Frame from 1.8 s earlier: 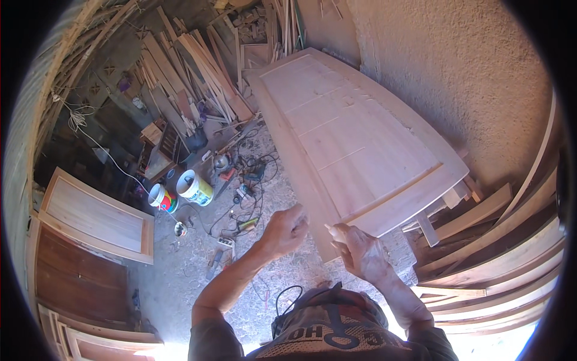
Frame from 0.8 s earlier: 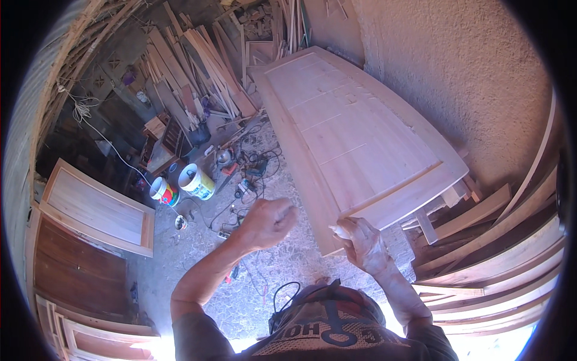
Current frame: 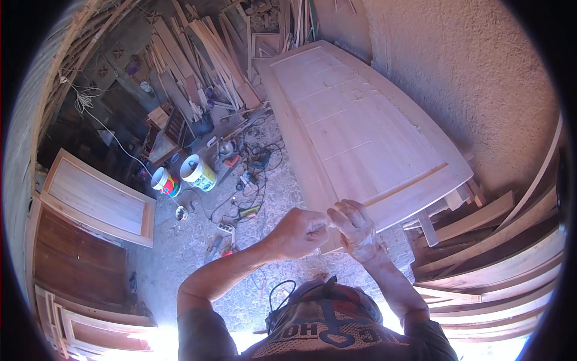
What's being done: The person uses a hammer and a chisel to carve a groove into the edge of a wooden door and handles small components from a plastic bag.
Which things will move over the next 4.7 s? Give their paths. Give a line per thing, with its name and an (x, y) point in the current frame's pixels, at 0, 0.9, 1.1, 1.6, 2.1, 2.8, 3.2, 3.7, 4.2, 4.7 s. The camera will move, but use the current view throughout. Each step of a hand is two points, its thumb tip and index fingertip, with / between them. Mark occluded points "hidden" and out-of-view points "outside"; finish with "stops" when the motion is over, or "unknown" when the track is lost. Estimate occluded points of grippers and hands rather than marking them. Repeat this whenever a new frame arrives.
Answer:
small white glue bottle: (335, 223) (335, 228) (339, 226) (333, 236) (338, 225) (342, 239) (341, 248) (339, 256) (300, 259) (242, 236)
left hand: (322, 232)/(316, 233) (302, 228)/(297, 221) (330, 233)/(329, 208) (335, 238)/(337, 218) (339, 233)/(343, 211) (333, 242)/(339, 227) (345, 254)/(342, 239) (340, 261)/(332, 243) (297, 259)/(292, 245) (246, 242)/(242, 234)
right hand: (343, 226)/(330, 212) (332, 234)/(330, 221) (328, 233)/(328, 220) (333, 241)/(327, 231) (342, 236)/(342, 229) (350, 232)/(352, 227) (345, 244)/(351, 241) (345, 252)/(350, 252) (306, 249)/(300, 245) (249, 234)/(249, 230)

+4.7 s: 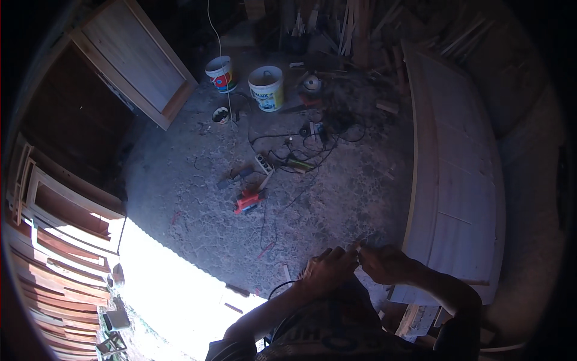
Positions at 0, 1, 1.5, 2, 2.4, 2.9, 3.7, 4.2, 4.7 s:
small white glue bottle: (355, 257) (300, 112) (302, 119) (314, 124) (319, 112) (325, 105) stops
red-handled metal snips: hidden (333, 89) (333, 89) (336, 96) (339, 92) (337, 95) (328, 100) stops
left hand: (355, 268)/(357, 255) (299, 107)/(301, 110) (298, 116)/(300, 118) (318, 122)/(315, 123) (321, 109)/(320, 109) (327, 104)/(325, 105) (325, 103)/(321, 101) (328, 107)/(328, 106) (328, 105)/(327, 104)
right hand: (367, 262)/(369, 257) (344, 141)/(344, 142) (339, 109)/(338, 109) (336, 108)/(337, 106) (343, 103)/(342, 103) (343, 108)/(342, 103) (339, 111)/(338, 109) (342, 108)/(340, 107) (342, 106)/(340, 105)

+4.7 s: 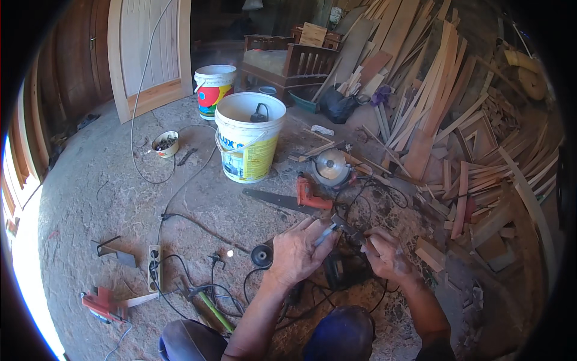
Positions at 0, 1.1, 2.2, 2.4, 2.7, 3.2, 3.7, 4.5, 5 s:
small white glue bottle: (322, 236) (316, 241) (320, 244) (319, 244) (317, 244) (299, 240) (295, 231) hidden hidden
red-handled metal snips: (355, 235) (353, 241) (401, 212) (397, 210) (380, 226) hidden hidden hidden hidden
left hand: (334, 239)/(331, 232) (330, 244)/(335, 240) (334, 252)/(332, 247) (336, 247)/(332, 236) (330, 245)/(328, 233) (311, 239)/(309, 227) (313, 234)/(313, 217) unknown
right hand: (367, 249)/(366, 246) (368, 251)/(367, 248) (393, 234)/(395, 234) (385, 238)/(385, 238) (365, 257)/(365, 256) (334, 310)/(334, 308) (343, 294)/(339, 291) unknown

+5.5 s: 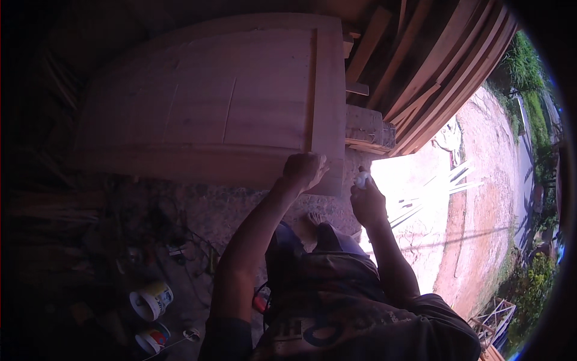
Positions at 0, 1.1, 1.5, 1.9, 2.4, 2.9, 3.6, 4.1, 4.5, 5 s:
small white glue bottle: (362, 180) (336, 201) (333, 200) (332, 198) (331, 197) (332, 193) (339, 194) (345, 195) stops
right hand: (358, 185)/(358, 171) (335, 198)/(345, 200) (331, 197)/(342, 201) (328, 194)/(342, 199) (327, 193)/(343, 198) (326, 190)/(343, 192) (334, 190)/(349, 193) (340, 191)/(354, 193) (343, 191)/(357, 193) (345, 193)/(359, 197)

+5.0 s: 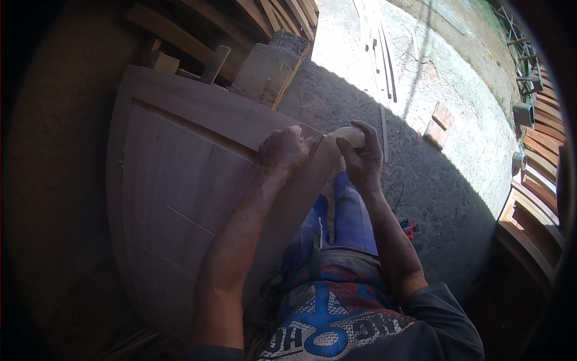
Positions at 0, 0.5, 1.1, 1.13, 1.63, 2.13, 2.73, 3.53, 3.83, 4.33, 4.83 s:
small white glue bottle: (348, 137) (356, 131) (344, 138) (344, 137) (346, 102) (310, 107) (299, 108) (298, 113) (298, 113) (302, 111) (310, 104)
left hand: (314, 140)/(296, 141) (315, 139)/(300, 146) (313, 139)/(296, 144) (313, 140)/(296, 145) (317, 140)/(309, 158) (313, 144)/(317, 163) (313, 144)/(317, 160) (312, 142)/(315, 159) (308, 139)/(314, 160) (309, 142)/(313, 163) (309, 143)/(310, 166)
right hand: (341, 139)/(353, 123) (355, 130)/(361, 120) (339, 140)/(348, 123) (339, 140)/(348, 123) (343, 102)/(343, 90) (309, 114)/(297, 100) (302, 116)/(284, 103) (305, 123)/(282, 111) (306, 123)/(282, 113) (309, 120)/(286, 108) (313, 112)/(299, 102)

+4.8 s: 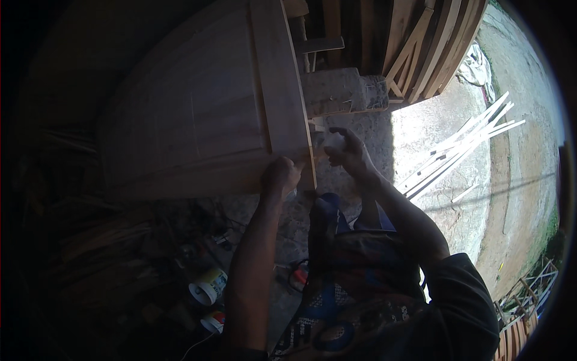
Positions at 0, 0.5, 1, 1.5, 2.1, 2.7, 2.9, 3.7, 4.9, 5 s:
small white glue bottle: (333, 143) (334, 162) (331, 165) (333, 166) (331, 157) (333, 164) (329, 169) (301, 168) (317, 170) (318, 169)
small crumpled plastic bag: (291, 194) (271, 191) (268, 183) (269, 182) (271, 180) (273, 178) (274, 172) hidden (287, 164) (287, 163)
left hand: (306, 160)/(291, 172) (297, 164)/(279, 173) (300, 161)/(278, 171) (297, 160)/(280, 169) (299, 159)/(280, 168) (301, 160)/(283, 167) (303, 160)/(286, 156) (303, 159)/(296, 148) stops
right hand: (327, 149)/(330, 133) (329, 164)/(336, 151) (326, 167)/(336, 155) (327, 169)/(338, 155) (325, 160)/(337, 147) (327, 168)/(338, 154) (324, 173)/(335, 157) (301, 178)/(306, 160) (315, 177)/(320, 159) (316, 177)/(322, 159)

